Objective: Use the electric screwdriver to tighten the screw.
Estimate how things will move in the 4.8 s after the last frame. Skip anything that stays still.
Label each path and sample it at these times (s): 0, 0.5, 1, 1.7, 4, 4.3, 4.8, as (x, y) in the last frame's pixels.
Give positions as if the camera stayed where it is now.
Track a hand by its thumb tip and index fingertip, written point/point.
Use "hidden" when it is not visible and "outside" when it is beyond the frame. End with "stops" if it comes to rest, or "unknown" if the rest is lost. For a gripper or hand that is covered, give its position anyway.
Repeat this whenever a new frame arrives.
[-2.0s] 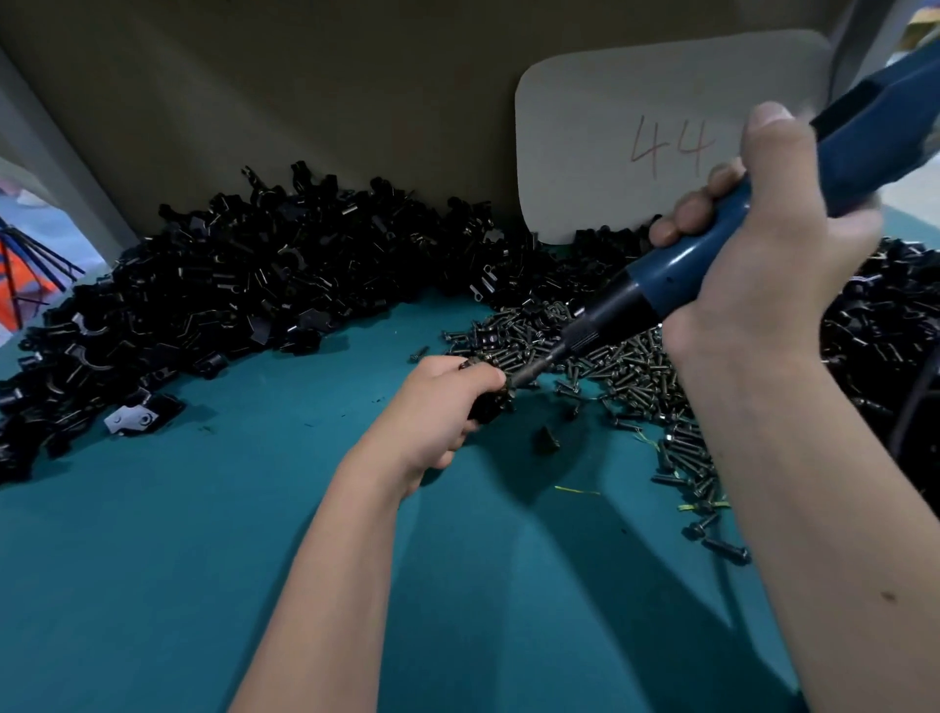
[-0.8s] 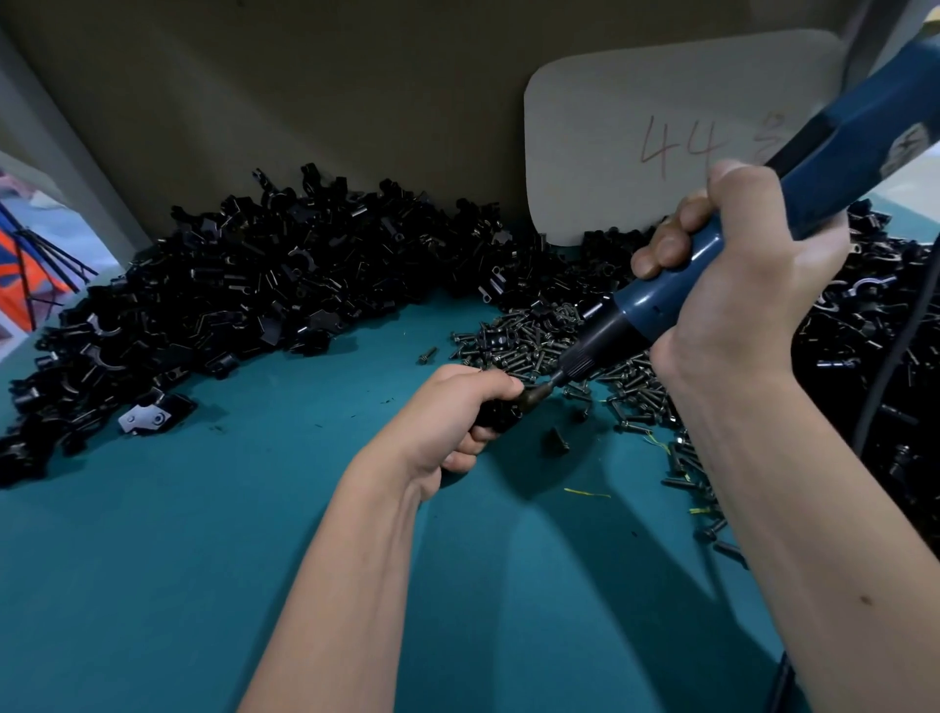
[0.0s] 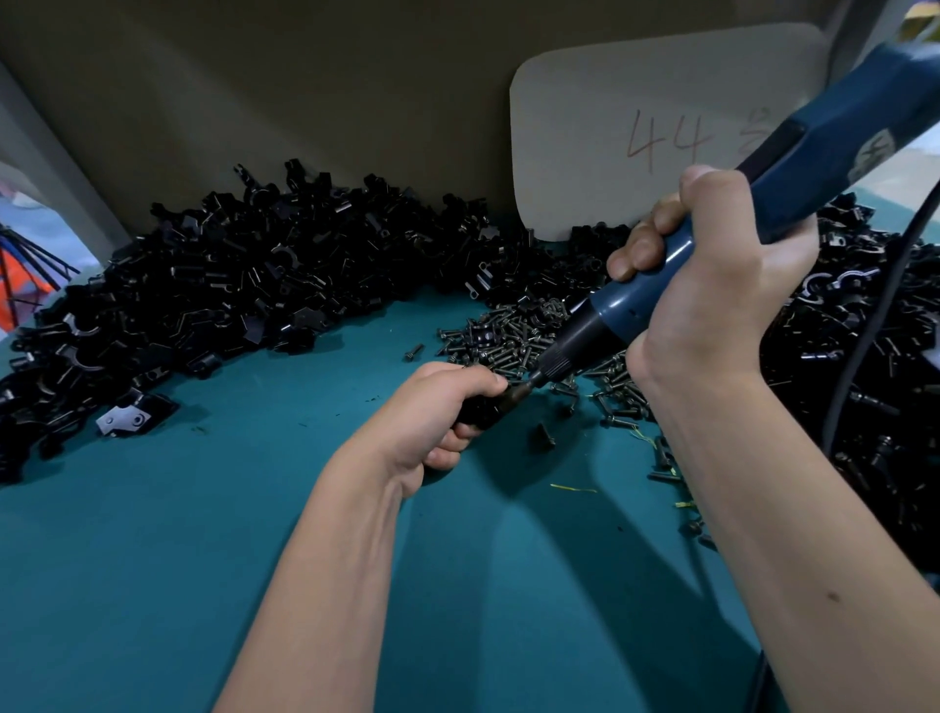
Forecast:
blue electric screwdriver: (693, 250) (703, 252) (709, 225) (682, 236) (677, 301) stops
assembled black clamp: (480, 410) (482, 412) (487, 418) (479, 406) (453, 380) stops
left hand: (498, 387)/(476, 398) (500, 388)/(481, 399) (513, 392)/(496, 408) (494, 377)/(464, 395) (464, 385)/(440, 399) stops
right hand: (675, 192)/(711, 194) (684, 202)/(724, 199) (689, 135)/(731, 156) (672, 140)/(702, 175) (688, 243)/(710, 256) (679, 248)/(695, 265) (677, 248)/(692, 267)

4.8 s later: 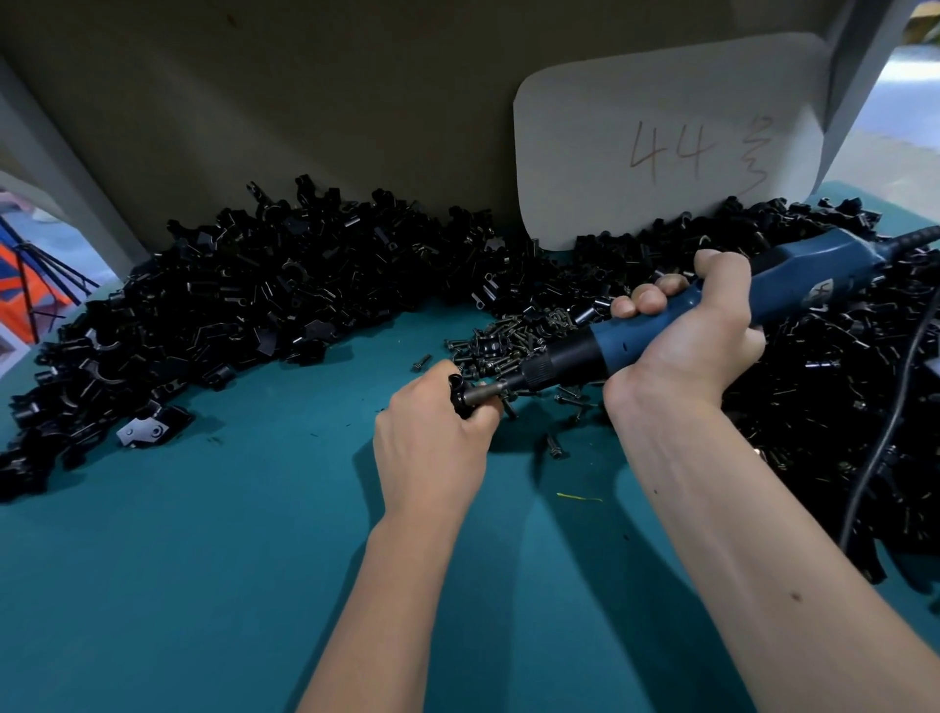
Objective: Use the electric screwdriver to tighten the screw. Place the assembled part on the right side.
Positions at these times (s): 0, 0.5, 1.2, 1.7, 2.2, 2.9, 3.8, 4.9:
blue electric screwdriver: (676, 318) (667, 321) (669, 317) (703, 284) (708, 276) (533, 396) (540, 413) (540, 413)
assembled black clamp: (460, 395) (456, 398) (460, 394) (476, 388) (419, 374) (453, 363) hidden hidden
left hand: (472, 402)/(446, 414) (467, 405)/(445, 416) (468, 401)/(445, 413) (505, 391)/(483, 400) (408, 320)/(417, 360) (426, 333)/(444, 359) (836, 309)/(791, 321) (627, 299)/(643, 296)
right hand: (678, 261)/(693, 279) (669, 265)/(685, 284) (668, 268)/(693, 284) (751, 167)/(723, 223) (783, 149)/(743, 216) (519, 336)/(577, 319) (843, 349)/(892, 356) (698, 253)/(725, 264)

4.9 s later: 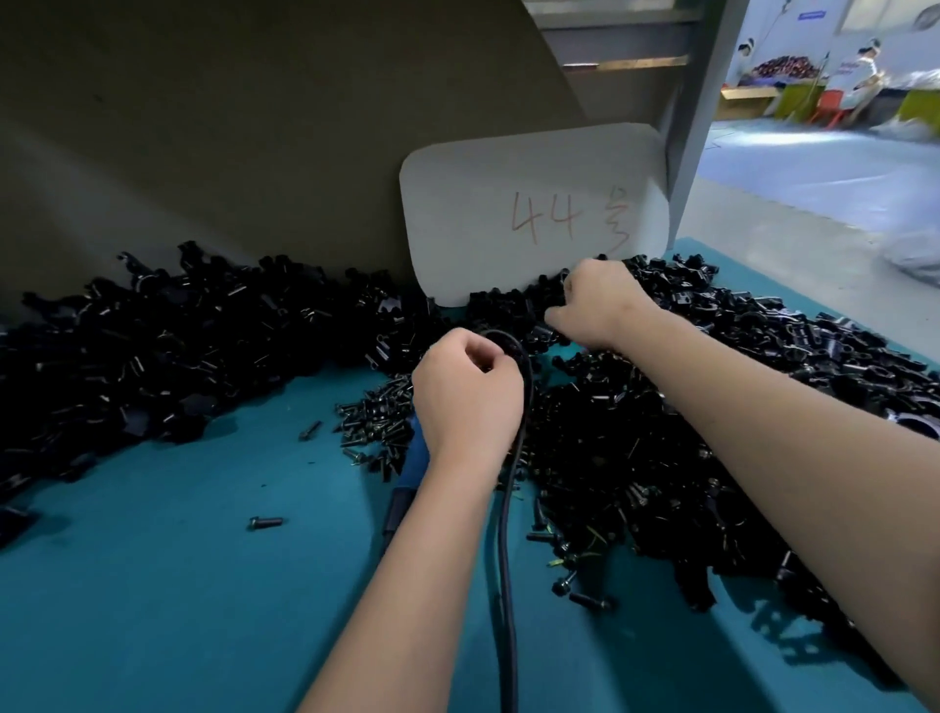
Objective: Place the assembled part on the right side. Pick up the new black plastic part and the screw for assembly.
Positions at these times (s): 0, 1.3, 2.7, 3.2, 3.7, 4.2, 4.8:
black plastic clamp base: hidden (285, 406) (301, 417) (316, 410) (346, 401) (341, 400) (345, 408)
black plastic clamp cap: hidden (397, 367) (392, 353) (379, 386) (368, 380) (367, 375) (367, 391)
left hand: (492, 360)/(505, 358) (286, 412)/(268, 395) (270, 397)/(306, 393) (319, 407)/(321, 366) (366, 414)/(349, 378) (350, 411)/(341, 374) (363, 416)/(339, 376)
right hand: (563, 311)/(583, 321) (387, 386)/(391, 355) (390, 375)/(383, 353) (378, 370)/(366, 327) (380, 365)/(376, 360) (365, 385)/(358, 362) (380, 399)/(357, 370)

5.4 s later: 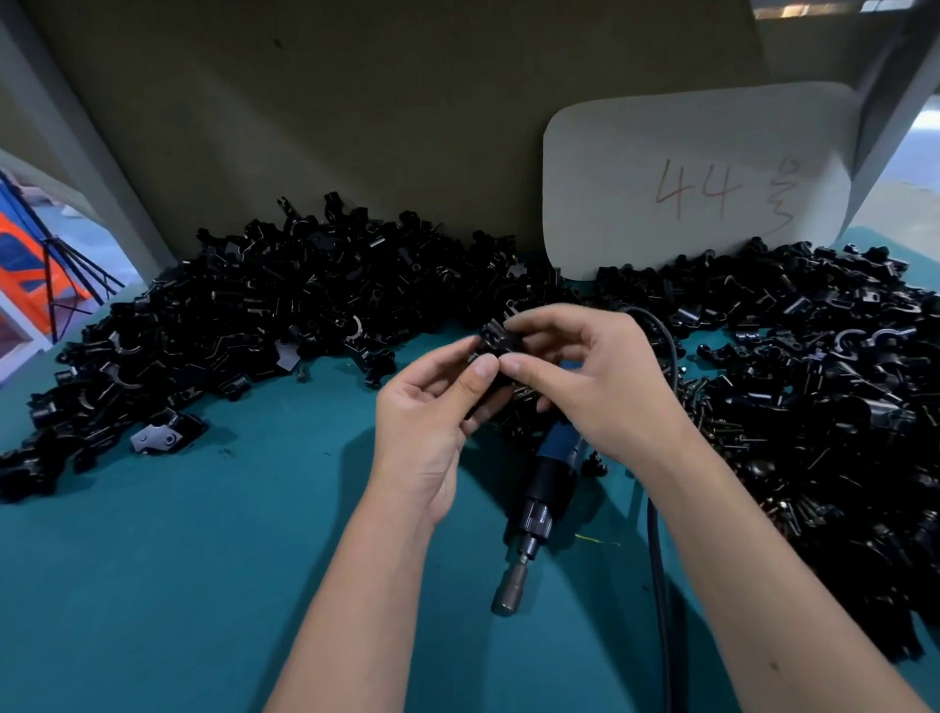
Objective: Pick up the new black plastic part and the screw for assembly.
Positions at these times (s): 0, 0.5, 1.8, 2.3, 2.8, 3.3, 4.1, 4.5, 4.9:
black plastic clamp base: (491, 353) (470, 363) (493, 372) (489, 374) (479, 376) (496, 366) (404, 361) (403, 358) (478, 372)
black plastic clamp cap: (501, 340) (480, 346) (508, 369) (495, 362) (487, 367) (509, 362) (420, 352) (419, 350) (488, 364)
dark metal screw: hidden hidden hidden (485, 555) (485, 555) (485, 555) (485, 555) (493, 432) (500, 325)
left hand: (490, 367)/(488, 341) (471, 363)/(474, 345) (506, 381)/(495, 349) (504, 384)/(494, 359) (492, 379)/(481, 360) (504, 378)/(490, 349) (413, 349)/(390, 340) (415, 350)/(392, 341) (491, 379)/(476, 353)
right hand: (505, 362)/(501, 330) (493, 373)/(487, 324) (538, 331)/(521, 335) (513, 348)/(505, 349) (535, 364)/(513, 361) (533, 330)/(528, 315) (460, 525)/(505, 490) (467, 544)/(482, 521) (509, 331)/(505, 337)

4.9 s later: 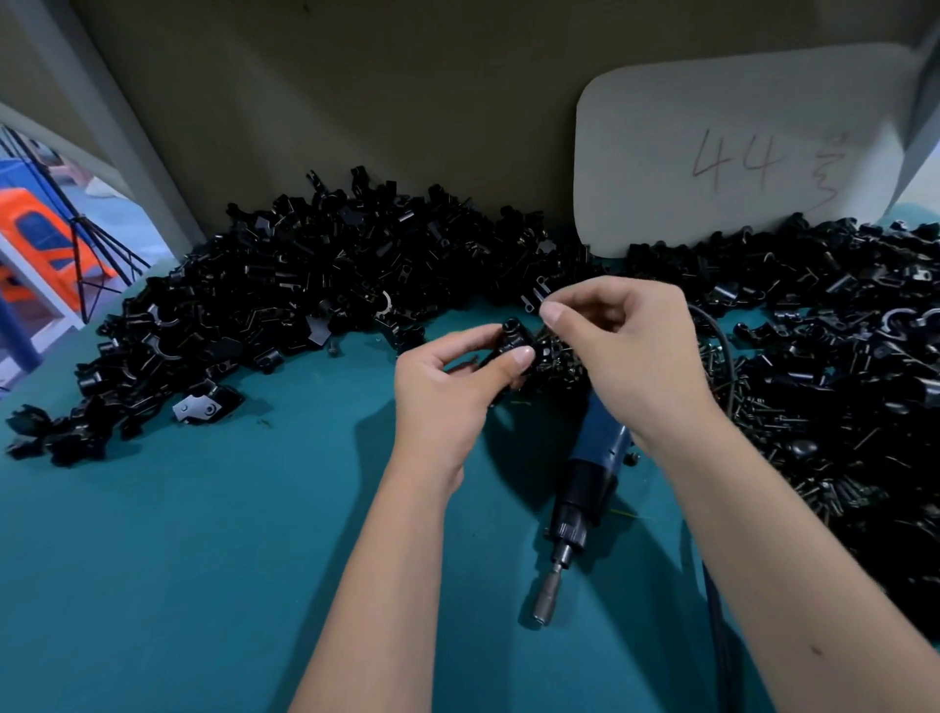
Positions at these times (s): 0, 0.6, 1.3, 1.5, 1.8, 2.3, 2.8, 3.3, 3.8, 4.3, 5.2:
black plastic clamp base: (514, 347) (508, 346) (468, 350) (469, 350) (474, 345) (508, 354) (516, 357) (522, 355) (514, 352) (529, 357) (542, 356)
black plastic clamp cap: (524, 340) (520, 339) (479, 331) (483, 330) (487, 330) (518, 342) (531, 335) (536, 339) (530, 332) (545, 340) (552, 345)
dark metal screw: (540, 298) (526, 316) (459, 311) (461, 313) (462, 314) (500, 327) (506, 318) (514, 314) (501, 312) (520, 311) (529, 318)
dark metal screw: hidden hidden hidden hidden (552, 311) (544, 333) (550, 321) (546, 317) (542, 312) hidden hidden
left hand: (527, 354)/(512, 328) (516, 353)/(503, 329) (466, 329)/(467, 335) (481, 334)/(476, 335) (498, 340)/(479, 327) (533, 358)/(516, 344) (533, 350)/(530, 338) (539, 349)/(544, 334) (533, 348)/(529, 328) (535, 335)/(529, 327) (550, 342)/(533, 340)
right hand: (547, 306)/(544, 311) (534, 319)/(523, 319) (576, 386)/(564, 374) (572, 388)/(562, 381) (564, 311)/(554, 307) (554, 326)/(555, 318) (552, 308)/(532, 308) (542, 315)/(545, 322) (542, 306)/(530, 313) (538, 307)/(572, 324) (535, 311)/(533, 321)

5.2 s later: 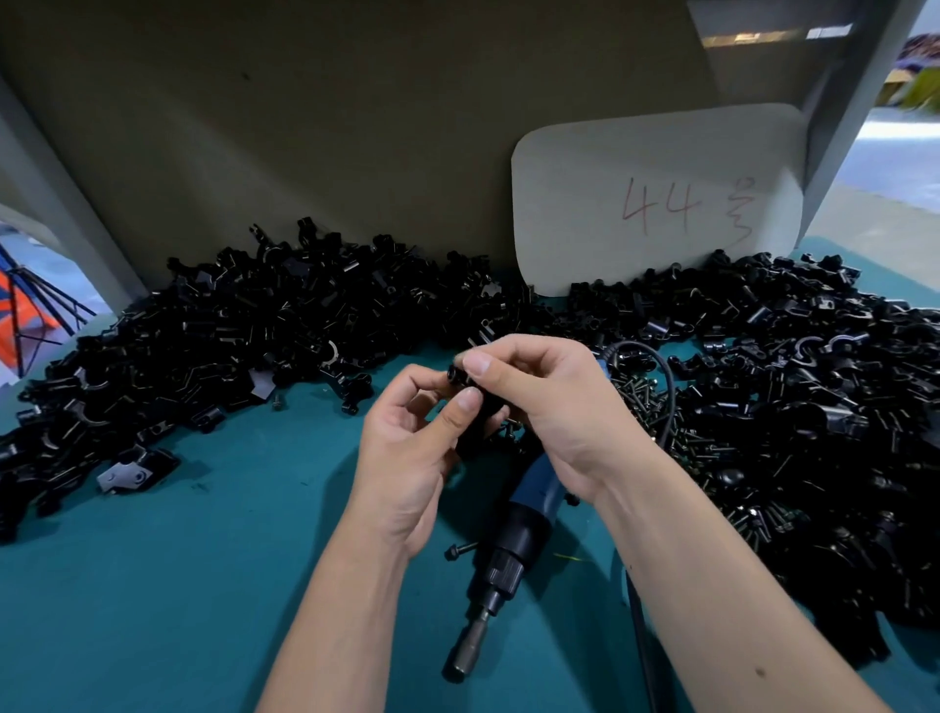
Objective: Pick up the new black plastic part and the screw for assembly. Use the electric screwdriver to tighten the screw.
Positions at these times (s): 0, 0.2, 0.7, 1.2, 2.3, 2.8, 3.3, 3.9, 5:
blue electric screwdriver: (535, 495) (535, 495) (535, 495) (535, 495) (535, 495) (539, 491) (554, 381) (612, 351) (684, 338)
black plastic clamp base: (474, 406) (476, 407) (469, 405) (450, 396) (440, 400) (431, 406) (434, 412) (415, 408) (482, 453)
black plastic clamp cap: (483, 394) (481, 394) (476, 393) (462, 378) (454, 391) (438, 388) (441, 400) (422, 397) (491, 458)
dark metal screw: (455, 372) (452, 369) (443, 363) (434, 356) hidden hidden hidden hidden hidden
left hand: (481, 392)/(466, 389) (480, 391)/(465, 390) (471, 388)/(454, 392) (443, 372)/(433, 375) (437, 372)/(440, 397) (431, 366)/(426, 395) (427, 364)/(429, 402) (407, 376)/(404, 405) (497, 441)/(476, 449)
right hand: (465, 362)/(462, 372) (460, 357)/(472, 373) (451, 350)/(483, 382) (465, 345)/(472, 354) (420, 418)/(447, 402) (488, 443)/(571, 376) (564, 322)/(577, 340) (655, 277)/(619, 298) (674, 265)/(703, 286)

